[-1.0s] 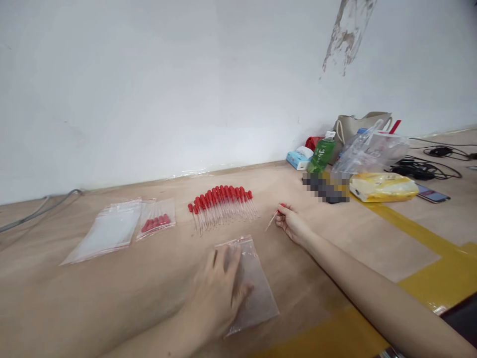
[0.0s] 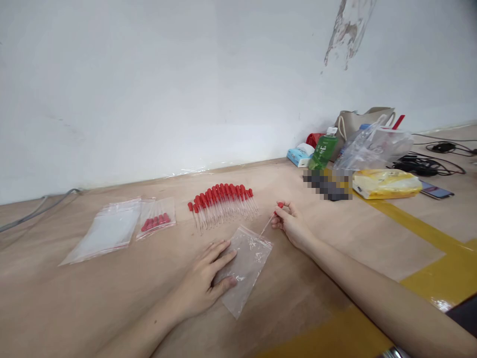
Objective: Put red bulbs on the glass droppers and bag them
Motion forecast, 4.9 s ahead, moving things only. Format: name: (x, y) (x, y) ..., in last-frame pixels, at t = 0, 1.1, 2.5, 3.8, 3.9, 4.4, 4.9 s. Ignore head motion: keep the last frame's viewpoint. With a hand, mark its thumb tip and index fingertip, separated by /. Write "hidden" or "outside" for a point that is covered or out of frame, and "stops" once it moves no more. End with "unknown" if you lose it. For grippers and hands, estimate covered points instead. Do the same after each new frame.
clear zip bag: (244, 268) (245, 252) (246, 251) (244, 249) stops
glass dropper with red bulb: (270, 221) (254, 248) (244, 256) stops
glass dropper with red bulb: hidden hidden hidden (273, 218) (273, 219) (272, 222) (254, 240)
left hand: (232, 279)/(237, 252) (235, 276)/(243, 250) (228, 277)/(238, 255) (226, 269)/(238, 257) stops
right hand: (274, 207)/(279, 206) (268, 250)/(266, 243) (260, 214)/(264, 215) (276, 213)/(282, 202) (277, 213)/(283, 201) (275, 217)/(283, 208) (266, 238)/(266, 234)

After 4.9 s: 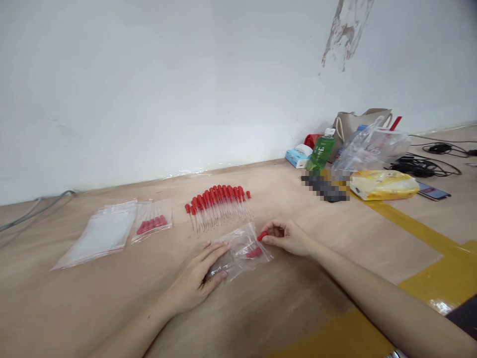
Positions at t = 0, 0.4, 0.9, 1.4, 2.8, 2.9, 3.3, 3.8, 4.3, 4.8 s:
glass dropper with red bulb: (252, 244) (241, 255) stops
glass dropper with red bulb: (250, 205) (250, 205) (251, 203) hidden (251, 244) (244, 246) (240, 256) (238, 252) stops
left hand: (224, 272)/(233, 247) (224, 273)/(233, 248) (225, 274)/(234, 255) (225, 274)/(235, 256) (224, 274)/(231, 247) (224, 274)/(232, 247) (225, 274)/(233, 249) (226, 276)/(235, 251) stops
right hand: (264, 241)/(264, 237) (261, 240)/(257, 244) (249, 197)/(254, 194) unknown

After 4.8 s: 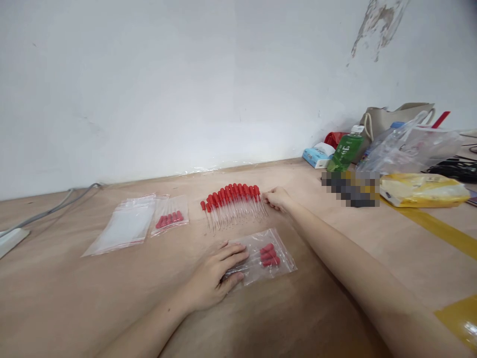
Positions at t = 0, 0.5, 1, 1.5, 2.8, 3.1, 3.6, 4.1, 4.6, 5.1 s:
glass dropper with red bulb: (261, 200) (262, 198) (273, 195) (294, 221) (254, 246) stops
glass dropper with red bulb: hidden hidden hidden hidden (266, 206) (266, 206) (271, 201) (294, 217) (288, 222) (289, 226)
right hand: (259, 195)/(265, 201) (262, 197)/(264, 203) (268, 190)/(268, 192) (290, 218)/(301, 206) (275, 234)/(276, 233) (271, 207)/(273, 205) (266, 200)/(268, 196) (293, 214)/(302, 201) (287, 219)/(296, 209) (287, 224)/(296, 212)

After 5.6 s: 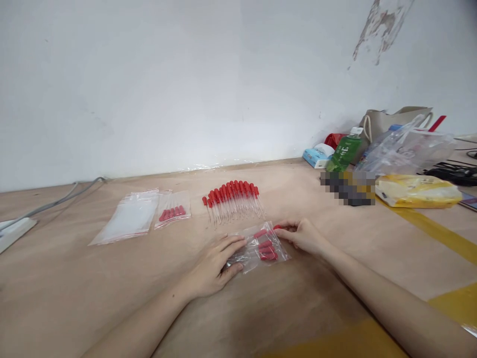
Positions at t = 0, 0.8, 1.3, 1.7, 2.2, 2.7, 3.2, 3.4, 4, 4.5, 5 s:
clear zip bag: (257, 248) (257, 248) (259, 247) (234, 254) (181, 208) stops
clear zip bag: (130, 217) (130, 217) (130, 217) (130, 217) (130, 217) (132, 212) (137, 203) (224, 224) (245, 255) stops
glass dropper with red bulb: (257, 259) (257, 259) (256, 257) (223, 265) hidden hidden hidden hidden hidden hidden hidden
glass dropper with red bulb: (256, 254) (256, 254) (256, 251) (226, 258) hidden hidden hidden hidden hidden hidden hidden
glass dropper with red bulb: (254, 249) (254, 249) (256, 246) (229, 253) hidden hidden hidden hidden hidden hidden hidden
glass dropper with red bulb: (250, 239) (250, 239) (256, 234) (236, 241) hidden hidden hidden hidden hidden hidden hidden
glass dropper with red bulb: (268, 235) (252, 243) (256, 240) (233, 247) hidden hidden hidden hidden hidden hidden hidden
left hand: (241, 265)/(249, 242) (241, 268)/(251, 247) (231, 251)/(232, 232) (226, 235)/(221, 224) (187, 201)/(175, 184) (144, 216)/(133, 218) (141, 209)/(145, 200) (209, 244)/(217, 222) (240, 273)/(249, 250) (225, 267)/(233, 244) (228, 266)/(236, 248)
right hand: (274, 231)/(274, 231) (271, 229)/(273, 226) (274, 229)/(271, 231) (262, 252)/(262, 250) (280, 219)/(284, 218) (279, 222)/(283, 221) (279, 222)/(283, 221) (276, 226)/(278, 226) (270, 254)/(264, 249) (272, 260)/(258, 249) (261, 202)/(263, 199)

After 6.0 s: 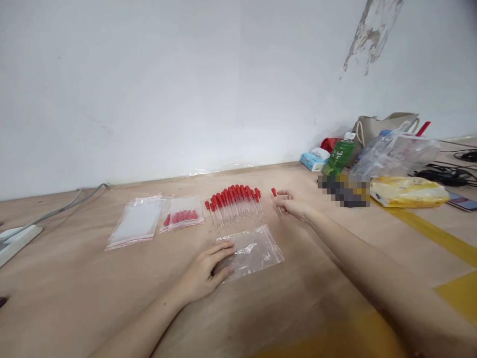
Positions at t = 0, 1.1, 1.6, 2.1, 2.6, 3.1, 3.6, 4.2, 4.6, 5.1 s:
glass dropper with red bulb: (277, 203) (263, 247) (251, 253) stops
glass dropper with red bulb: hidden (262, 203) (262, 203) (260, 202) (273, 198) (286, 219) (277, 229) (252, 246) stops
right hand: (273, 203)/(276, 195) (274, 248)/(270, 244) (278, 224)/(274, 225) (256, 201)/(261, 202) (269, 193)/(273, 199) (283, 214)/(291, 202) (285, 220)/(282, 218) (265, 240)/(266, 243) (271, 211)/(272, 210) (260, 199)/(264, 196)

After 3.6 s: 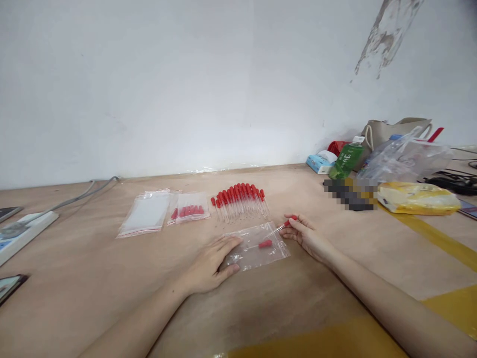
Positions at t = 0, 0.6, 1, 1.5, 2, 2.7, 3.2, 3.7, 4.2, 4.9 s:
glass dropper with red bulb: (282, 227) (256, 241) stops
glass dropper with red bulb: (265, 203) (265, 203) (265, 203) (268, 200) (291, 217) (279, 226) (273, 233) (255, 239) (250, 240) (250, 240)
right hand: (289, 218)/(286, 216) (269, 237)/(270, 240) (275, 210)/(276, 208) (264, 197)/(268, 195) (290, 215)/(299, 200) (283, 220)/(287, 216) (282, 229)/(284, 227) (271, 232)/(272, 229) (275, 215)/(278, 213) (259, 202)/(261, 198)

